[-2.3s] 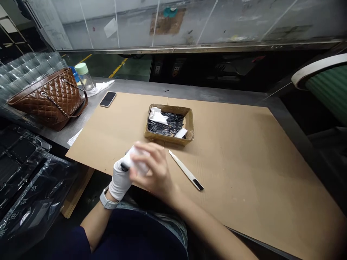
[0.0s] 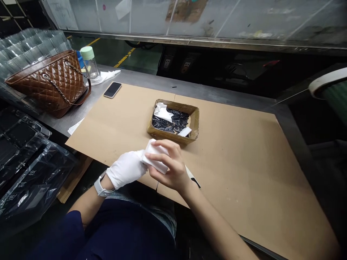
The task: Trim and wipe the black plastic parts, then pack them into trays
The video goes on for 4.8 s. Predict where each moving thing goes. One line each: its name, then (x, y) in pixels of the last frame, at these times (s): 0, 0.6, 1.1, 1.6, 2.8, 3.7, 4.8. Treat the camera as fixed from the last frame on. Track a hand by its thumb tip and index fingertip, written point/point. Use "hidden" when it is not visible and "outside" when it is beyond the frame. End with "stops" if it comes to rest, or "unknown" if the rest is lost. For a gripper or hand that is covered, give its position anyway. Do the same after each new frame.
black ribbed plastic part: hidden (145, 162) (142, 160) (138, 159) (134, 143) (136, 142) (146, 148)
white sponge block: (156, 156) (162, 160) (161, 158) (155, 157) (161, 158) (141, 156) (177, 120)
left hand: (151, 159)/(150, 159) (147, 165)/(144, 166) (149, 162)/(150, 166) (148, 161)/(147, 164) (128, 136)/(136, 134) (142, 147)/(144, 138) (149, 153)/(147, 147)
right hand: (148, 164)/(145, 160) (156, 171)/(149, 169) (158, 165)/(154, 160) (153, 161)/(151, 155) (168, 155)/(164, 149) (137, 153)/(138, 151) unknown

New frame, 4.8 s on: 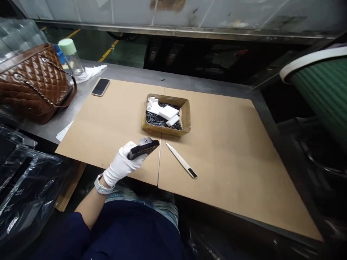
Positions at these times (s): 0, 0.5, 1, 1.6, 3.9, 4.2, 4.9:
black ribbed plastic part: (144, 148) (134, 161) (83, 183) (75, 189) (97, 183) (174, 193) (190, 211)
orange air blow gun: hidden outside (142, 225) (110, 193) hidden hidden outside
left hand: (148, 153)/(145, 147) (139, 165)/(139, 151) (71, 171)/(73, 169) (74, 183)/(75, 180) (102, 165)/(109, 170) (173, 184)/(165, 181) (189, 211)/(177, 202)

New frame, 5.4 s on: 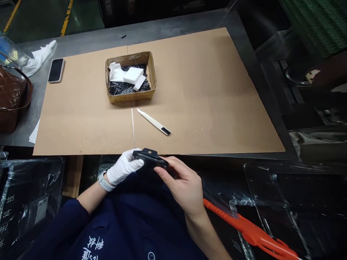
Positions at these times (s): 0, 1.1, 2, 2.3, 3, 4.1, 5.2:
black ribbed plastic part: (151, 159) (146, 156) (145, 159) (143, 161) (141, 159) (135, 149) hidden
left hand: (146, 160)/(151, 155) (143, 157)/(145, 151) (141, 161)/(139, 159) (143, 163)/(139, 161) (148, 162)/(141, 161) (134, 134)/(142, 139) (171, 160)/(165, 146)
right hand: (153, 165)/(152, 160) (160, 153)/(151, 163) (163, 143)/(154, 158) (155, 141)/(147, 153) (132, 171)/(145, 133) (147, 137)/(149, 120) unknown

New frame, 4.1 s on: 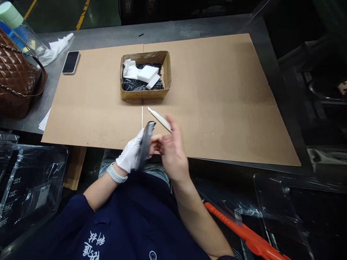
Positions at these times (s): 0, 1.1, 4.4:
left hand: (145, 131)/(153, 137) (181, 160)/(174, 147) (205, 213)/(215, 212)

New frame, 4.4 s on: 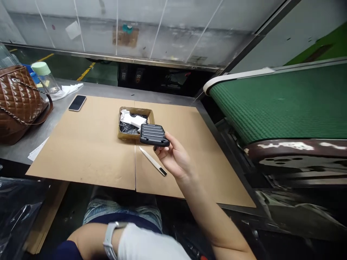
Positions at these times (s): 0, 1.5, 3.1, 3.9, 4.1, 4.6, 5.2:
black ribbed plastic part: (154, 135) (142, 163) (144, 174) (143, 166) (136, 168) (103, 159) (93, 148)
left hand: (196, 249)/(202, 251) (141, 163)/(133, 165) (144, 182)/(132, 151) (141, 167)/(140, 160) (141, 170)/(139, 170) (110, 159)/(110, 151) (103, 150)/(104, 143)
right hand: (163, 131)/(164, 133) (153, 157)/(140, 157) (149, 192)/(146, 167) (149, 176)/(146, 167) (157, 167)/(155, 158) (128, 120)/(129, 118) (123, 111)/(121, 112)

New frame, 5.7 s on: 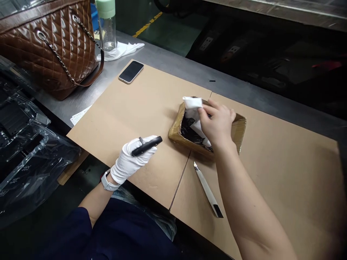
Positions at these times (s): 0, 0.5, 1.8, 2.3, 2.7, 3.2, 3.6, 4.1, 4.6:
black ribbed plastic part: (146, 146) (165, 144) (195, 178) (232, 204) (224, 215) (178, 190) (172, 181) (166, 183) (166, 183)
white wiping cloth: (193, 105) (193, 129) (262, 204) (307, 215) (266, 227) (213, 198) (200, 201) (195, 195) (218, 160)
left hand: (156, 148)/(158, 139) (180, 145)/(176, 143) (218, 178)/(211, 161) (264, 224)/(260, 200) (258, 240)/(254, 219) (203, 197)/(207, 195) (196, 199)/(197, 184) (186, 195)/(188, 191) (177, 191)/(186, 182)
right hand: (198, 109)/(194, 108) (190, 138)/(178, 133) (287, 216)/(231, 184) (343, 227)/(267, 196) (276, 228)/(240, 195) (217, 194)/(208, 189) (206, 201)/(197, 185) (197, 196)/(195, 188) (218, 157)/(228, 162)

